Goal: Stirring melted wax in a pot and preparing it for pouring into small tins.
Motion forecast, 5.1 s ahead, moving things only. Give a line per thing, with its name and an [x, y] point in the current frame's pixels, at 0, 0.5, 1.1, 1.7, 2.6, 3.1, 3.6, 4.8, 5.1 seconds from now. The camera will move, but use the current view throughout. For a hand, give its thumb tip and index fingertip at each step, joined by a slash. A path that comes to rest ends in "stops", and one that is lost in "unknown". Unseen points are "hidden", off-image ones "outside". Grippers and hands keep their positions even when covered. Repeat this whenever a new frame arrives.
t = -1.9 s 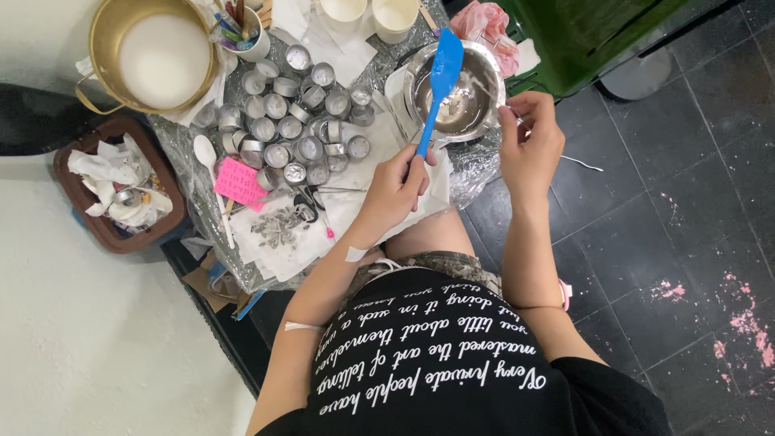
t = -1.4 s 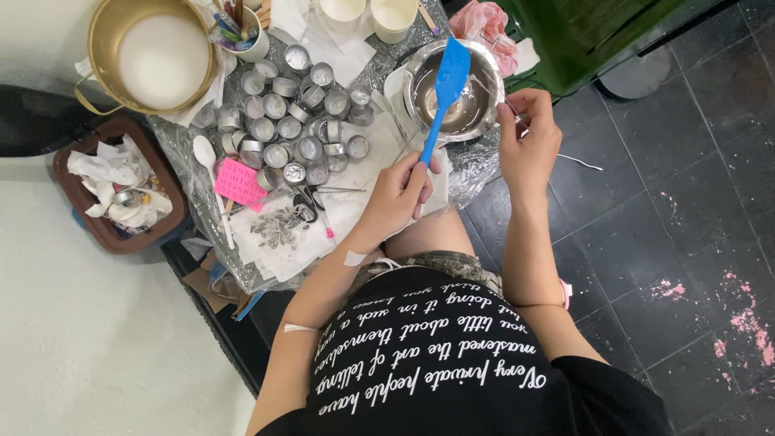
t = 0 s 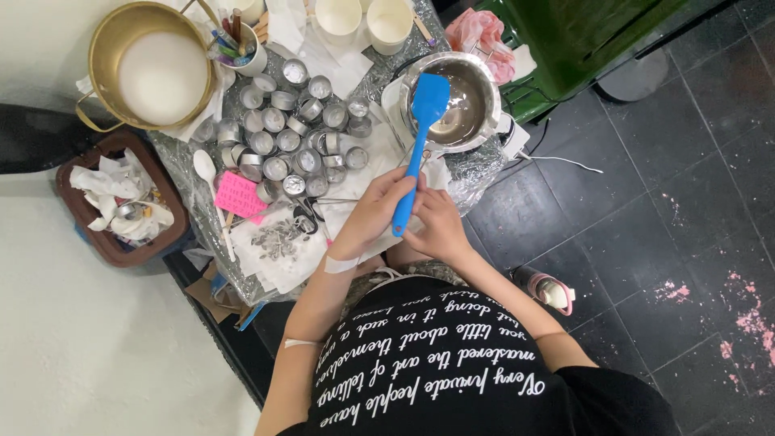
blue silicone spatula: [420, 140] [461, 153] [458, 152] [512, 114] [515, 79] [505, 45] [496, 44] [505, 85] [476, 102]
steel melting pot with wire handle: [452, 103] [452, 103] [454, 102] [453, 102] [445, 86] [447, 86] [448, 85] [438, 87] [440, 90]
thin pink-handled tool: [416, 199] [392, 188] stops
left hand: [411, 179]/[423, 190] [456, 179]/[468, 183] [432, 188]/[428, 172] [431, 185]/[426, 171] [451, 153]/[452, 178] [432, 148]/[453, 178] [428, 147]/[452, 175] [392, 136]/[401, 164] [413, 164]/[399, 153]
right hand: [401, 228]/[410, 211] [459, 190]/[468, 184] [480, 176]/[477, 166] [554, 98]/[561, 95] [541, 62]/[558, 60] [524, 19]/[533, 17] [519, 21]/[527, 12] [522, 69]/[541, 66] [491, 101]/[510, 94]

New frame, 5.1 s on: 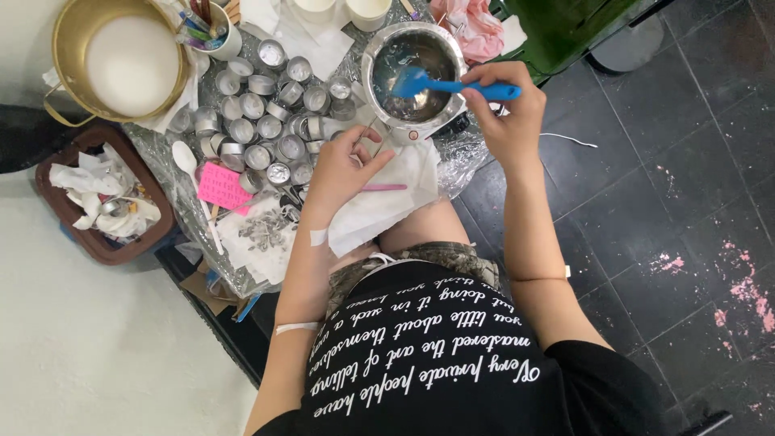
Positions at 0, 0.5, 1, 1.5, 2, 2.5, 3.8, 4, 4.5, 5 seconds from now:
blue silicone spatula: [452, 87] [446, 89] [445, 93] [457, 103] [454, 105] [442, 107] [438, 106] [453, 97] [453, 101] [454, 108]
left hand: [392, 156]/[377, 145] [390, 154]/[379, 153] [391, 155]/[376, 158] [392, 156]/[378, 158] stops
right hand: [468, 86]/[487, 77] [468, 90]/[486, 90] [471, 95]/[482, 98] [479, 95]/[490, 101] [473, 92]/[486, 97] [465, 92]/[478, 95] [457, 102]/[474, 102] [470, 93]/[485, 96] [472, 97]/[479, 102] [474, 99]/[479, 105]

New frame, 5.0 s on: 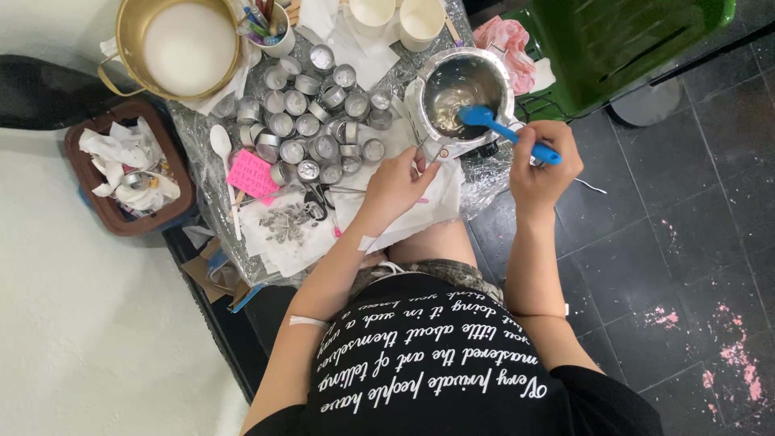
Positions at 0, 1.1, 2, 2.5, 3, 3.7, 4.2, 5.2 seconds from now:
blue silicone spatula: [505, 132] [488, 129] [522, 114] [528, 113] [523, 123] [542, 123] [542, 126] [535, 114]
right hand: [526, 126]/[529, 133] [515, 129]/[512, 133] [556, 123]/[566, 119] [549, 140]/[557, 139] [560, 114]/[559, 115] [574, 175]/[599, 158] [561, 177]/[587, 165] [583, 130]/[588, 126]

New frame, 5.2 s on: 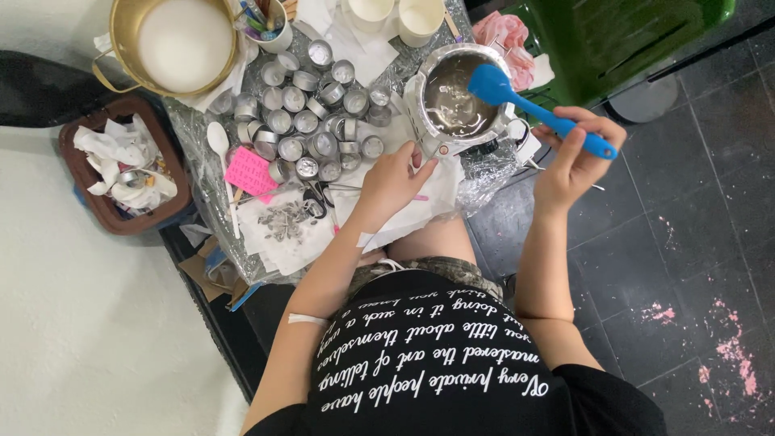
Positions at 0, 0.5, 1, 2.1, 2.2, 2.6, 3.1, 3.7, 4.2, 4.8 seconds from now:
blue silicone spatula: [534, 110] [520, 122] [459, 139] [381, 180] [381, 181] [369, 173] [330, 156] [326, 154] [373, 153] [394, 183]
steel melting pot with wire handle: [463, 94] [465, 100] [404, 140] [346, 185] [345, 185] [328, 181] [290, 171] [287, 169] [334, 163] [363, 164]
thin pink-handled tool: [420, 197] [420, 197] [420, 197] [420, 197] [420, 197] [420, 197] [393, 165] [393, 175] stops
thin metal tweezers: [346, 189] [346, 189] [346, 189] hidden hidden hidden hidden [333, 176] [388, 155] [388, 155]
left hand: [436, 162]/[414, 167] [437, 166]/[415, 174] [386, 210]/[364, 221] [342, 247]/[327, 263] [341, 249]/[324, 265] [328, 250]/[313, 266] [298, 243]/[285, 263] [297, 240]/[284, 259] [335, 231]/[321, 249] [362, 229]/[350, 239]
right hand: [581, 126]/[587, 123] [551, 152]/[558, 142] [489, 147]/[494, 139] [409, 174]/[407, 154] [415, 174]/[411, 154] [422, 182]/[418, 166] [413, 173]/[414, 163] [357, 170]/[359, 165] [418, 157]/[422, 143] [408, 179]/[417, 179]

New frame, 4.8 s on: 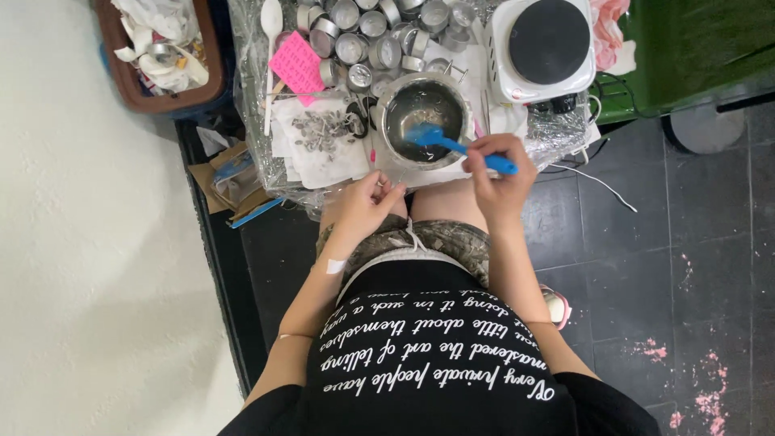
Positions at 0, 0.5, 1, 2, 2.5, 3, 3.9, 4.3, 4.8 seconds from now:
blue silicone spatula: [458, 147] [446, 159] [436, 155] [479, 127] [491, 110] [471, 138] [430, 150] [462, 125] [510, 82]
left hand: [402, 188]/[385, 195] [409, 194]/[410, 198] [415, 196]/[411, 201] [420, 194]/[421, 200] [426, 188]/[431, 191] [423, 184]/[430, 187] [426, 184]/[427, 186] [423, 186]/[426, 189] [430, 185]/[432, 183]
right hand: [474, 146]/[483, 148] [464, 157]/[472, 166] [451, 164]/[462, 174] [491, 133]/[503, 120] [508, 117]/[509, 106] [477, 146]/[480, 143] [429, 154]/[450, 148] [475, 127]/[490, 126] [534, 76]/[547, 70]

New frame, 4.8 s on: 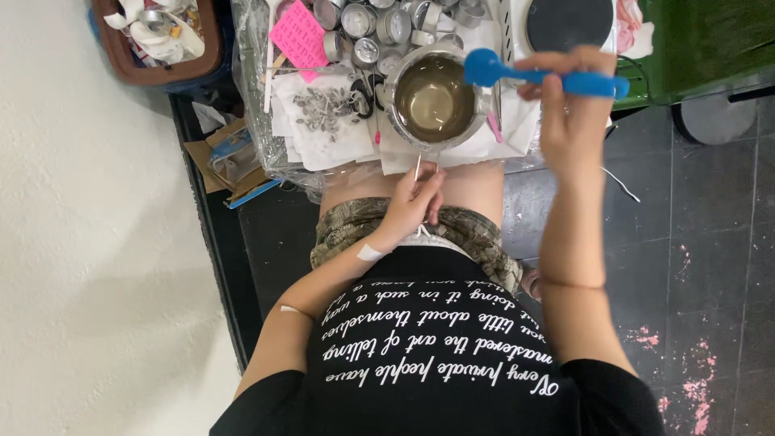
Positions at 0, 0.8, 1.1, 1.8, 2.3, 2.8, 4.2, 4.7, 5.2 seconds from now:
blue silicone spatula: [533, 75] [502, 87] [505, 74] [512, 60] [486, 48] [503, 66] [442, 48] [519, 48] [469, 34]
left hand: [439, 177]/[441, 176] [479, 154]/[468, 182] [480, 157]/[472, 182] [482, 158]/[473, 183] [480, 158]/[472, 182] [478, 159]/[470, 184] [477, 161]/[468, 185] [476, 163]/[462, 187] [475, 166]/[461, 191]
right hand: [558, 70]/[573, 65] [505, 76]/[524, 69] [510, 57]/[522, 54] [523, 23]/[534, 27] [486, 18]/[497, 14] [505, 40]/[517, 36] [429, 46]/[442, 30] [527, 26]/[536, 27] [463, 23]/[474, 14]

